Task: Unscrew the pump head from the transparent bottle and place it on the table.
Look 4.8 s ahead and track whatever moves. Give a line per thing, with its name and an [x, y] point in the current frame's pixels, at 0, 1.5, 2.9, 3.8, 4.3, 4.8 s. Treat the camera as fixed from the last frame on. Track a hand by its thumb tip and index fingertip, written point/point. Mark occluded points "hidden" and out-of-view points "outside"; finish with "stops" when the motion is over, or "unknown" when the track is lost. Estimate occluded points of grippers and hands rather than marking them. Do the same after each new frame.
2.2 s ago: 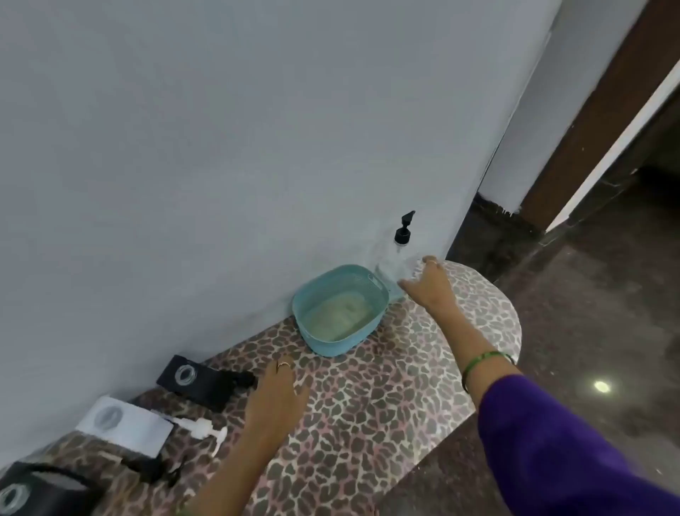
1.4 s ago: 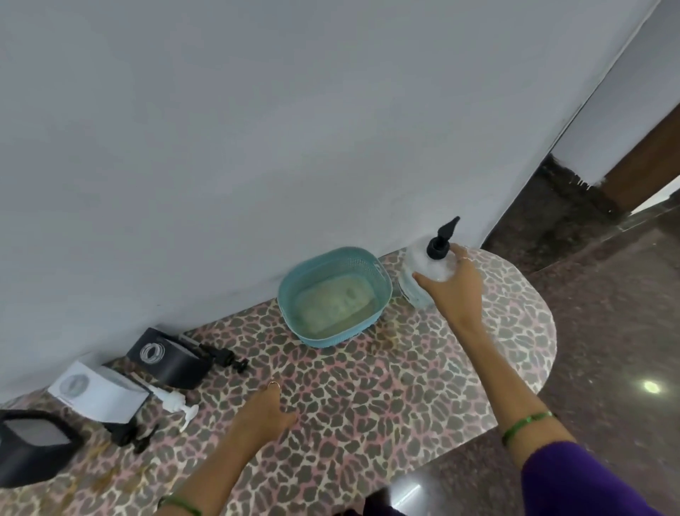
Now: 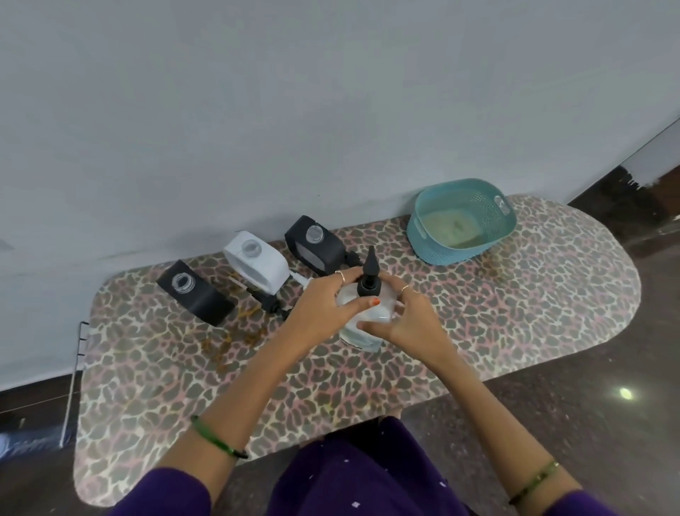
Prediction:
transparent bottle: [365, 317] [379, 319] [371, 328] stops
black pump head with long tube: [369, 283] [387, 311] [386, 301] [389, 305] [386, 299] [388, 291]
left hand: [376, 295]/[373, 267] [408, 308]/[391, 292] [402, 306]/[387, 277] [403, 309]/[403, 293] [410, 305]/[388, 286] [405, 298]/[384, 280]
right hand: [358, 325]/[368, 275] [358, 339]/[368, 293] [360, 327]/[373, 291] stops

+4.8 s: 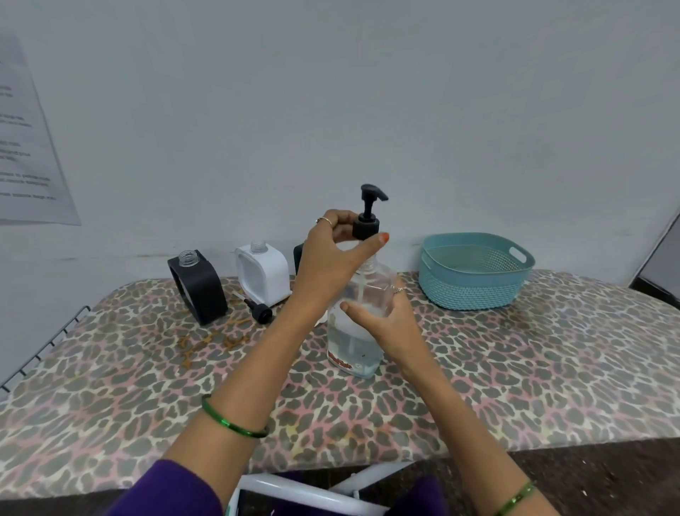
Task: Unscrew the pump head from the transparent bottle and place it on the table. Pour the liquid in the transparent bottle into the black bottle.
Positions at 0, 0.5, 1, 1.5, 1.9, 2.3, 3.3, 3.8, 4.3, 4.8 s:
black pump head with long tube: [365, 227] [368, 133] [347, 112] [163, 121] [104, 268] [128, 332] [147, 335] stops
black square bottle: [198, 288] [198, 288] [198, 288] [198, 288] [198, 288] [198, 288] [195, 280] [184, 289] [236, 326] [277, 359]
left hand: [383, 236]/[363, 219] [384, 136]/[373, 122] [367, 109]/[350, 103] [179, 103]/[189, 131] [120, 253]/[111, 283] [152, 320]/[129, 351] [234, 265]/[166, 268] [200, 280]/[177, 280] [242, 324]/[210, 292] [285, 368]/[259, 325]

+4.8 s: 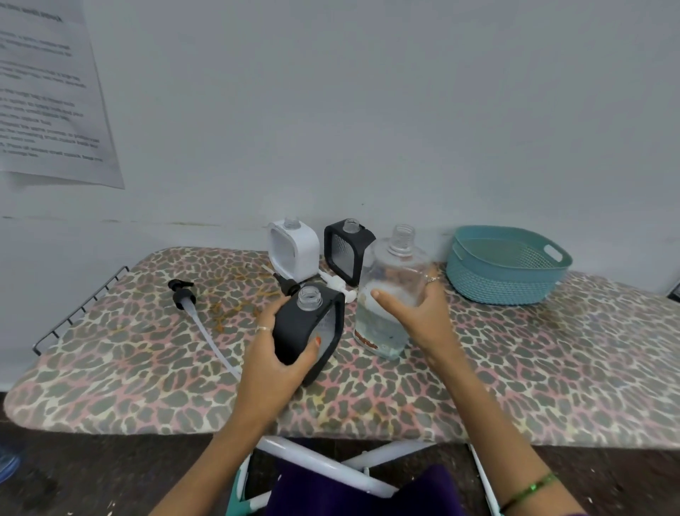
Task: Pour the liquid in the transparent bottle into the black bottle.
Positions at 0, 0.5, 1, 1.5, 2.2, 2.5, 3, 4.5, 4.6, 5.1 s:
transparent bottle: [391, 295] [382, 295] [381, 285] [381, 281] [386, 274] [384, 274] [386, 271] [389, 263] stops
left hand: [317, 340]/[295, 297] [317, 343]/[289, 306] [316, 345]/[288, 308] [316, 342]/[289, 314] [318, 343]/[292, 314] stops
right hand: [373, 292]/[398, 262] [360, 296]/[388, 261] [367, 305]/[377, 255] [373, 301]/[378, 251] [382, 290]/[369, 245] [383, 290]/[368, 245] [388, 283]/[366, 243] [393, 278]/[367, 236] [391, 277]/[367, 235] [390, 271]/[367, 235]

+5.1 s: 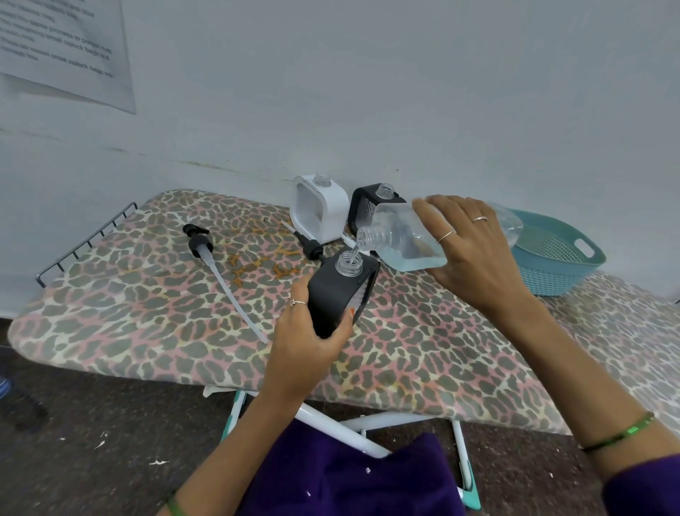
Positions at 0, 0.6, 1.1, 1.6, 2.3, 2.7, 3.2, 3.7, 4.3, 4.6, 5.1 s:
left hand: [349, 312]/[328, 279] [350, 311]/[328, 281] [350, 311]/[328, 278] [355, 305]/[315, 254] [344, 295]/[319, 250] [338, 295]/[316, 249] stops

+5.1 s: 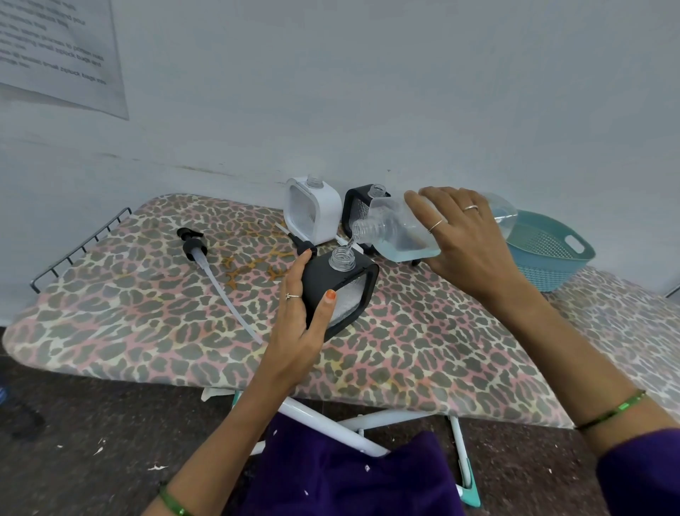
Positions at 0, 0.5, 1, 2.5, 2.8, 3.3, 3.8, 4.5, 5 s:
transparent bottle: [430, 226] [429, 226] [429, 227] [432, 225] [433, 225] [432, 223] [430, 226] [422, 237] [412, 233]
right hand: [434, 244]/[411, 197] [430, 246]/[409, 198] [430, 247]/[409, 197] [427, 245]/[413, 196] [429, 244]/[413, 196] [431, 240]/[413, 193] [430, 244]/[410, 195] [420, 255]/[405, 208] [387, 249]/[418, 205]

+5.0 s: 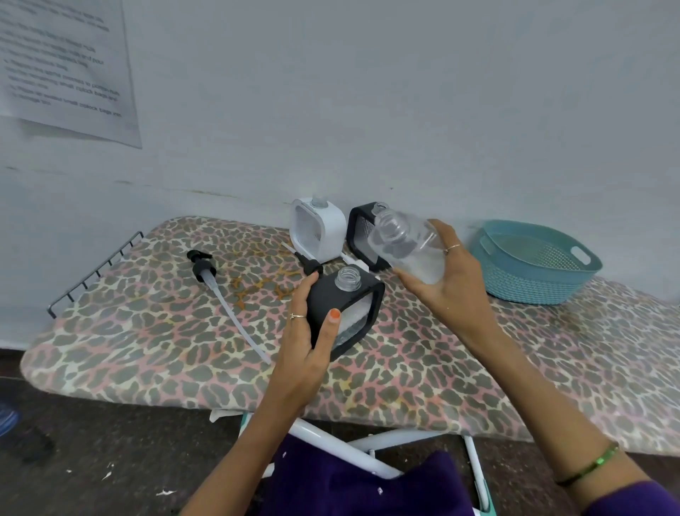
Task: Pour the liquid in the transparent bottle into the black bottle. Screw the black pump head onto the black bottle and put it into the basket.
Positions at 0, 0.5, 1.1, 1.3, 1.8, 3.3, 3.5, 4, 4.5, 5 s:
transparent bottle: [416, 250] [490, 284] [503, 291] [502, 290] [509, 286] stops
black square bottle: [345, 311] [348, 309] [345, 309] [345, 310] [326, 313] [316, 315] [315, 317] [316, 319] [312, 321] [309, 324]
black pump head with short tube: [310, 265] [310, 265] [310, 265] [310, 265] [310, 265] [413, 211] [396, 224] [323, 268] [320, 272] [318, 273]
left hand: [338, 310]/[321, 269] [342, 311]/[322, 268] [353, 321]/[322, 284] [352, 322]/[323, 285] [331, 324]/[306, 289] [317, 330]/[295, 296] stops
right hand: [392, 266]/[421, 222] [467, 273]/[504, 248] [481, 284]/[525, 263] [479, 287]/[528, 266] [413, 292]/[416, 268] [417, 207]/[417, 197] [400, 220]/[398, 215] [311, 266]/[345, 265] [293, 281]/[316, 260] [291, 282]/[320, 264]

